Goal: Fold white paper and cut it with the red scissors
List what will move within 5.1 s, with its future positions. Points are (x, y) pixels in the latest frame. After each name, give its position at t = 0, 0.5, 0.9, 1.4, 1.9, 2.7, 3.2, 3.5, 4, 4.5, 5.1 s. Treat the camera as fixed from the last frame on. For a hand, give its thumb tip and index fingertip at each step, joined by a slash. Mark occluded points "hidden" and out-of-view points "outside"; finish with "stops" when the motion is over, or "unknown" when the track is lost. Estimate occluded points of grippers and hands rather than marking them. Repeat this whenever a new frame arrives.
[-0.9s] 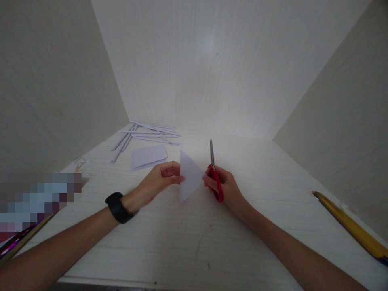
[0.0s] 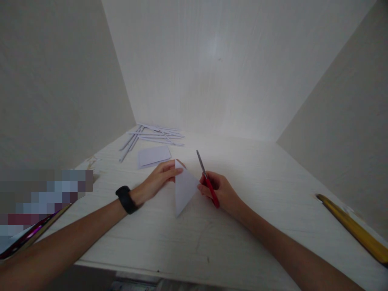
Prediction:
red-handled scissors: (207, 179) (209, 178) (209, 184) (204, 189) (203, 194) (204, 192) (204, 192) (203, 193) (203, 193) (210, 175) (206, 181)
white paper folded into a triangle: (184, 187) (185, 187) (184, 204) (185, 199) (186, 200) (185, 204) (185, 204) (185, 205) (184, 205) (184, 203) (178, 202)
left hand: (185, 171)/(185, 173) (183, 167)/(183, 172) (187, 174)/(189, 183) (185, 173)/(178, 186) (186, 174)/(180, 188) (187, 175)/(180, 189) (187, 175)/(178, 189) (187, 175)/(178, 188) (187, 175)/(179, 189) (189, 175)/(180, 185) (183, 172)/(175, 184)
right hand: (196, 187)/(203, 188) (198, 182)/(204, 186) (209, 189)/(200, 196) (194, 193)/(200, 202) (188, 200)/(200, 205) (189, 196)/(198, 209) (188, 195)/(198, 211) (188, 195)/(199, 211) (187, 197)/(201, 209) (211, 182)/(210, 177) (210, 181)/(204, 179)

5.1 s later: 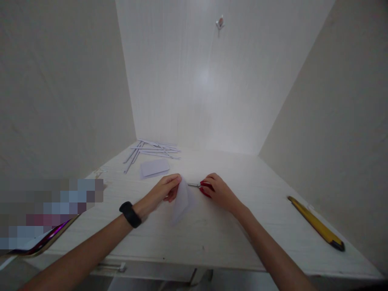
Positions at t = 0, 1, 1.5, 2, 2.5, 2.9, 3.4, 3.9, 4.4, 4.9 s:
red-handled scissors: (202, 186) (218, 187) stops
white paper folded into a triangle: (181, 200) (191, 173) (186, 173) (183, 174) (181, 179) (185, 181) (184, 181) (191, 175) (192, 176) (193, 173)
left hand: (185, 177)/(178, 187) (190, 179)/(191, 171) (188, 174)/(189, 170) (185, 173)/(187, 171) (183, 173)/(186, 172) (183, 178)/(189, 176) (188, 182)/(189, 179) (183, 177)/(186, 177) (183, 176)/(186, 175) (183, 177)/(185, 179)
right hand: (205, 186)/(200, 184) (195, 170)/(196, 168) (192, 170)/(188, 163) (186, 171)/(187, 173) (188, 176)/(180, 170) (187, 183)/(180, 168) (186, 179)/(184, 170) (191, 174)/(191, 169) stops

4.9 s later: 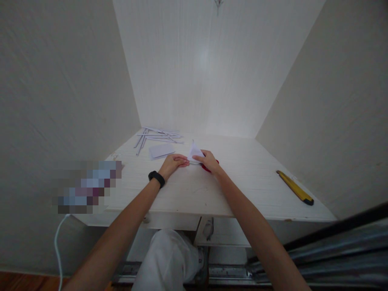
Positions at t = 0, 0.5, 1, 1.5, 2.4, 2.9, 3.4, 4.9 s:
white paper folded into a triangle: (195, 154) (194, 155) (194, 155) (194, 158) (196, 158) (198, 158) (198, 159) (188, 147)
left hand: (187, 157)/(188, 158) (190, 161)/(188, 160) (188, 158)/(190, 160) (188, 158)/(188, 156) (189, 159)/(189, 158) (191, 160)/(191, 161) (191, 161)/(190, 163) (181, 151)/(182, 149)
right hand: (193, 156)/(192, 154) (191, 156)/(191, 155) (191, 156)/(191, 155) (194, 153)/(194, 150) (195, 149)/(196, 148) (197, 146)/(198, 151) (198, 145)/(198, 148) unknown

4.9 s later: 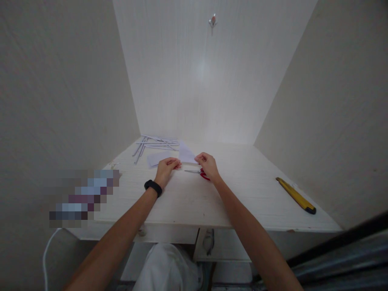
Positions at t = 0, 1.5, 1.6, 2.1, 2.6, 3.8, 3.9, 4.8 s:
white paper folded into a triangle: (186, 154) (180, 155) (179, 156) (175, 154) (179, 156) (186, 162) stops
left hand: (179, 159)/(179, 156) (188, 164)/(187, 162) (183, 160)/(184, 160) (176, 157)/(178, 155) (180, 158)/(180, 160) (173, 154)/(175, 156) (177, 156)/(179, 159) (178, 157)/(181, 158)

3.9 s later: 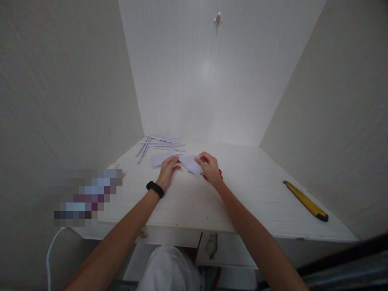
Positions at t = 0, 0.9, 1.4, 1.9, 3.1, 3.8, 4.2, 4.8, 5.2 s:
red-handled scissors: (219, 173) (219, 173) (219, 173) (219, 173) (219, 173) (219, 173) (219, 173) (205, 171) (207, 174)
white paper folded into a triangle: (190, 163) (190, 165) (190, 164) (191, 164) (183, 155) (178, 155) (179, 156) (176, 148) (171, 153)
left hand: (181, 157)/(182, 160) (181, 157)/(184, 159) (184, 160)/(186, 161) (193, 170)/(188, 171) (193, 170)/(189, 167) (179, 156)/(180, 159) (193, 161)/(191, 167) (193, 153)/(186, 166) (190, 155)/(190, 163)
right hand: (194, 158)/(197, 162) (193, 158)/(193, 161) (194, 157)/(195, 161) (195, 156)/(196, 161) (192, 156)/(192, 160) (188, 161)/(189, 163) (189, 162)/(192, 166) (207, 177)/(206, 177) (213, 179)/(213, 178)

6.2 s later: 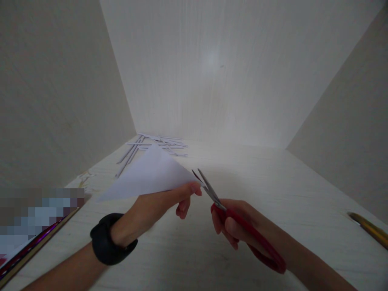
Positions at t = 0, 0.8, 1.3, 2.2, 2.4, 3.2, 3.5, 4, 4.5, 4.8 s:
white paper folded into a triangle: (152, 173) (155, 173) (156, 173) (158, 172) (158, 172) (157, 171) (158, 171) (161, 168) (161, 169) (164, 171)
left hand: (194, 182)/(185, 210) (197, 187)/(196, 203) (196, 187)/(195, 203) (197, 187)/(196, 202) (198, 187)/(197, 203) (196, 185)/(196, 199) (194, 187)/(193, 200) (195, 179)/(199, 195) (192, 178)/(199, 191) (196, 181)/(199, 199)
right hand: (225, 221)/(222, 235) (224, 226)/(224, 243) (219, 225)/(224, 240) (211, 226)/(222, 238) (208, 228)/(222, 239) (209, 221)/(227, 237) stops

